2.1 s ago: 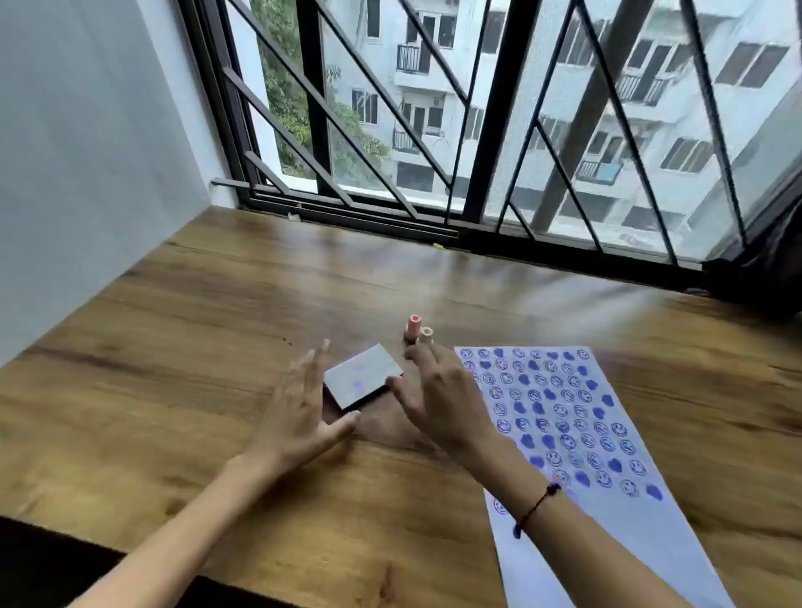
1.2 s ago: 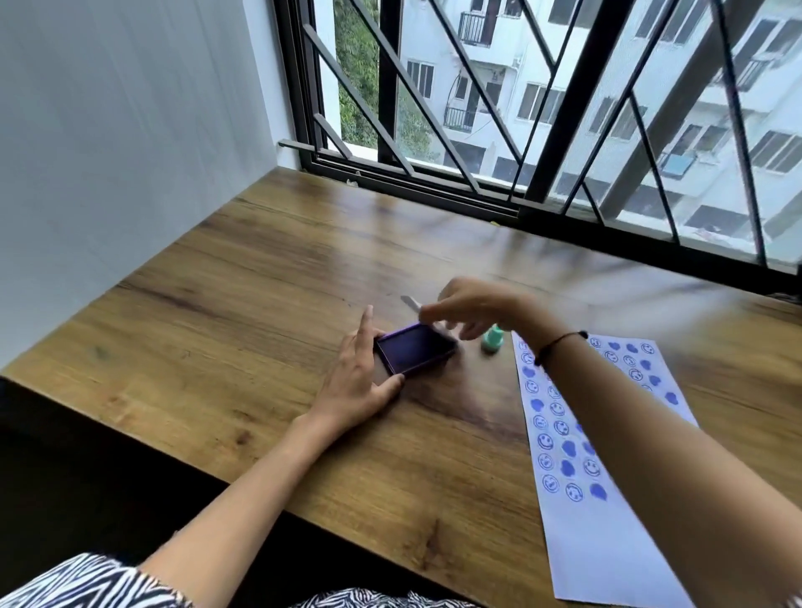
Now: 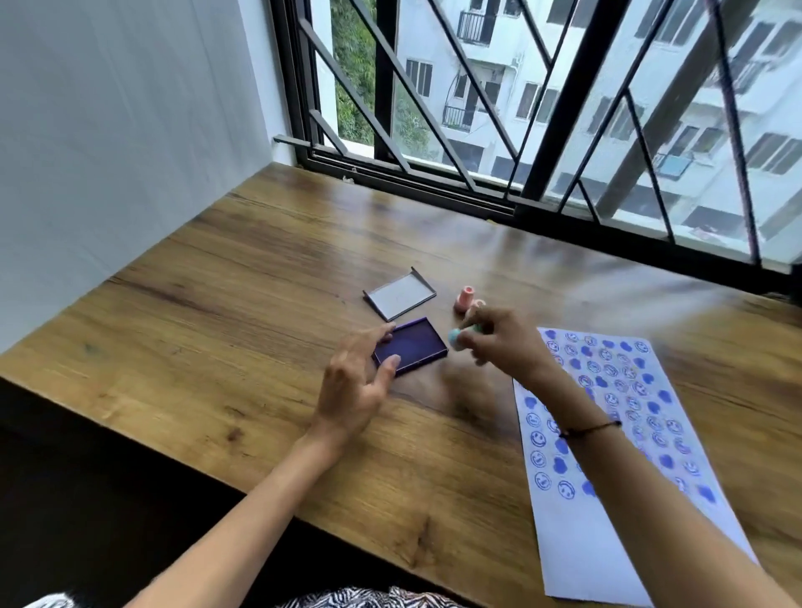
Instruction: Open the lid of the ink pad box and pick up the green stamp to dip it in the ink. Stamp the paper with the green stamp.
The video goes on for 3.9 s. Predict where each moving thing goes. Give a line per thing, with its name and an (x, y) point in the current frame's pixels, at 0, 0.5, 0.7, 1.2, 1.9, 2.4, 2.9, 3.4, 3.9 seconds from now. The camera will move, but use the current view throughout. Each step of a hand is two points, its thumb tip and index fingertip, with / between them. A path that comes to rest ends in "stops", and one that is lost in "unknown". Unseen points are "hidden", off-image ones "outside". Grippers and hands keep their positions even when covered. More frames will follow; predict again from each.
green stamp: (462, 336) (404, 355) (416, 338) (399, 347) (393, 346) (513, 376) (659, 489) (632, 489) (629, 489)
green stamp cap: hidden (395, 355) (375, 350) (370, 350) (367, 350) (470, 386) (594, 448) stops
left hand: (395, 355)/(391, 322) (401, 362)/(400, 346) (380, 353)/(386, 354) (373, 355)/(378, 346) (370, 354)/(373, 340) (468, 383)/(479, 381) (601, 456)/(609, 445) (594, 460)/(601, 444) (594, 457)/(602, 444)
right hand: (460, 340)/(463, 337) (406, 355)/(398, 354) (415, 340)/(405, 333) (404, 343)/(397, 331) (403, 347)/(395, 341) (509, 379)/(507, 367) (651, 490)/(647, 477) (655, 486)/(641, 466) (654, 483)/(636, 471)

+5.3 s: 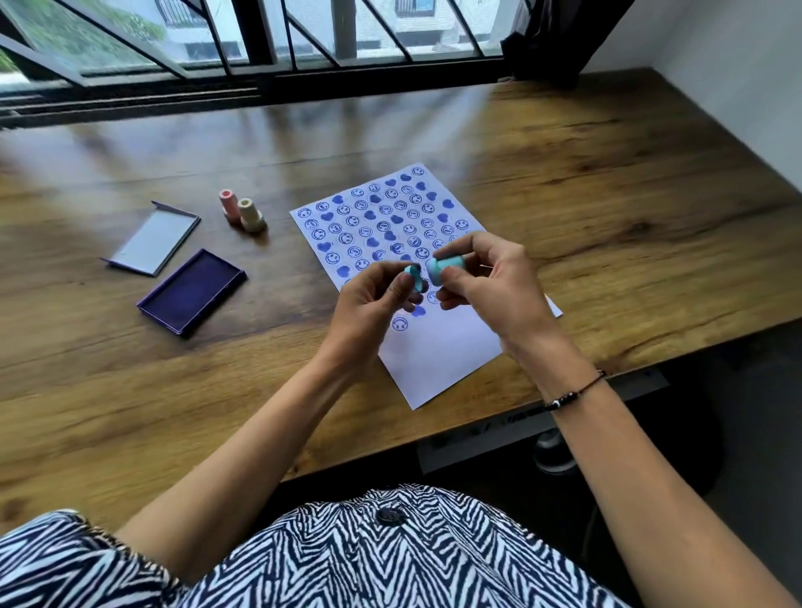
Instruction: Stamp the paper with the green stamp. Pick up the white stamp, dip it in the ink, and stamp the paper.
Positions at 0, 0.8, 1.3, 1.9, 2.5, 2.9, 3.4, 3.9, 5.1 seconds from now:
green stamp: (445, 267) (354, 188) (339, 177) (325, 167) stops
white stamp: (251, 216) (251, 216) (251, 216) (223, 220) (168, 249) (208, 247) (257, 245) (305, 243) (465, 281)
white stamp cap: hidden hidden hidden (210, 221) (128, 296) (126, 306) (118, 307) (218, 259) (425, 268)
left hand: (410, 276)/(420, 269) (321, 219)/(336, 227) (269, 212)/(278, 207) (217, 228)/(214, 213) (131, 295)/(132, 289) (136, 307)/(134, 298) (125, 301)/(130, 297) (229, 258)/(231, 250) (430, 274)/(420, 258)
right hand: (441, 269)/(437, 258) (351, 193)/(342, 186) (309, 157)/(301, 138) (217, 219)/(218, 216) (161, 241)/(147, 246) (181, 290)/(172, 292) (162, 283)/(154, 286) (295, 243)/(292, 232) (474, 273)/(465, 266)

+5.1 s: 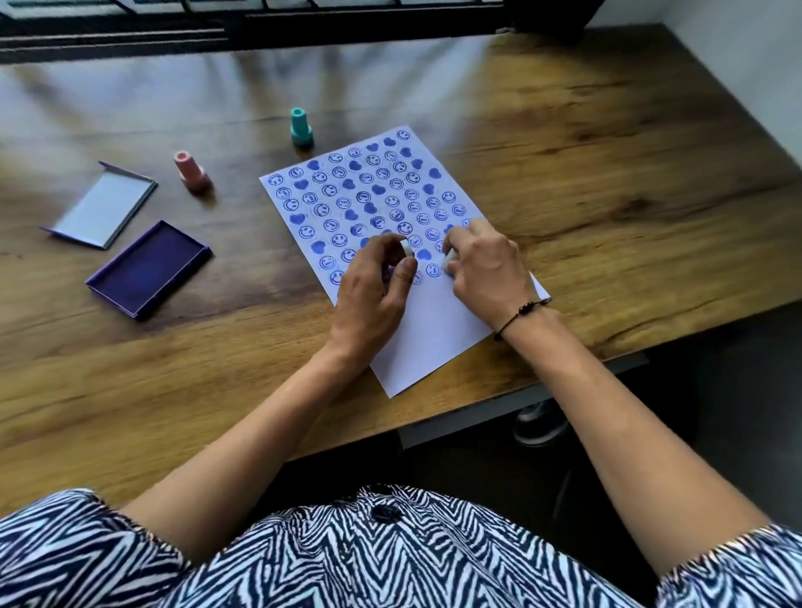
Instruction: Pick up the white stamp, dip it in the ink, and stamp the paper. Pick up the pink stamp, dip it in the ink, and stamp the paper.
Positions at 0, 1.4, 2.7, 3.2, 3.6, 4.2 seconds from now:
white stamp: (450, 261) (509, 246) (341, 138) (329, 136) (332, 122) (332, 122)
pink stamp: (192, 172) (192, 172) (192, 172) (192, 172) (171, 191) (134, 225)
left hand: (412, 255)/(402, 237) (413, 256)/(405, 242) (306, 191)/(286, 164) (214, 183)/(194, 159) (162, 189)/(139, 164) (111, 217)/(100, 202)
right hand: (459, 253)/(450, 245) (508, 244)/(500, 239) (340, 124)/(340, 127) (329, 106)/(334, 94) (154, 166)/(159, 153) (110, 221)/(111, 224)

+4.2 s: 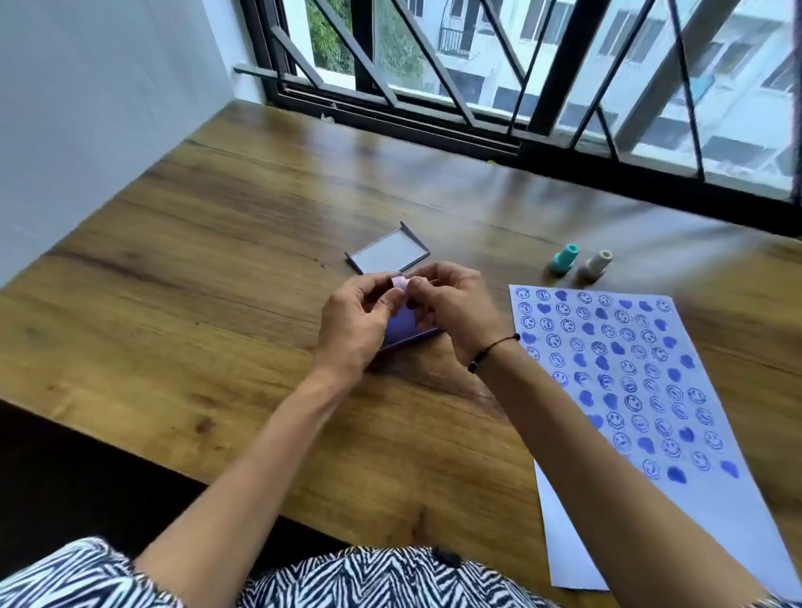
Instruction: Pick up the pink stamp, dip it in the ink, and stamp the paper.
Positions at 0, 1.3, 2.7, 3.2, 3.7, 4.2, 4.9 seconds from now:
pink stamp: (405, 285) hidden (713, 469) (705, 471) (698, 472) (700, 477) outside
pink stamp cap: (399, 283) (360, 311) (674, 438) (674, 439) (675, 440) (674, 439) (682, 440)
left hand: (409, 283)/(407, 268) (364, 312)/(362, 298) (679, 446)/(679, 430) (679, 445)/(677, 425) (682, 446)/(680, 428) (680, 446)/(678, 428) (686, 449)/(694, 431)
right hand: (402, 281)/(404, 287) (381, 277)/(400, 277) (727, 474)/(726, 463) (728, 470)/(727, 463) (735, 474)/(712, 454) (733, 477)/(711, 462) outside

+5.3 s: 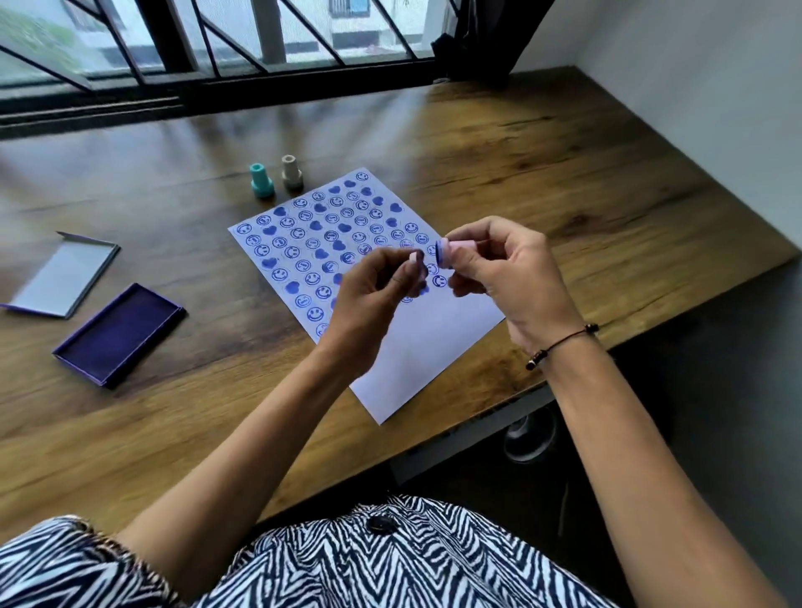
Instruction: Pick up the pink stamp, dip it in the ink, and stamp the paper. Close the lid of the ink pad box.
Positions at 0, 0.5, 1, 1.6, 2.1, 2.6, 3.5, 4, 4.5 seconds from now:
grey ink pad lid: (63, 277) (63, 277) (63, 277) (81, 259) (31, 237) (12, 280) (107, 336) stops
pink stamp: (455, 252) (410, 249) (247, 189) (233, 195) (224, 199) stops
pink stamp cap: (415, 258) (393, 251) hidden hidden hidden hidden hidden hidden hidden
left hand: (416, 262)/(425, 259) (396, 252)/(404, 256) (206, 228)/(213, 223) (95, 272)/(29, 250) (58, 253)/outside (73, 315)/outside (121, 394)/outside (113, 390)/outside (97, 394)/outside
right hand: (441, 246)/(445, 243) (395, 243)/(405, 245) (244, 187)/(241, 185) (188, 184)/(179, 173) (33, 186)/(56, 263) outside (77, 395)/(116, 305) (64, 383)/(109, 299) (63, 389)/(108, 305)

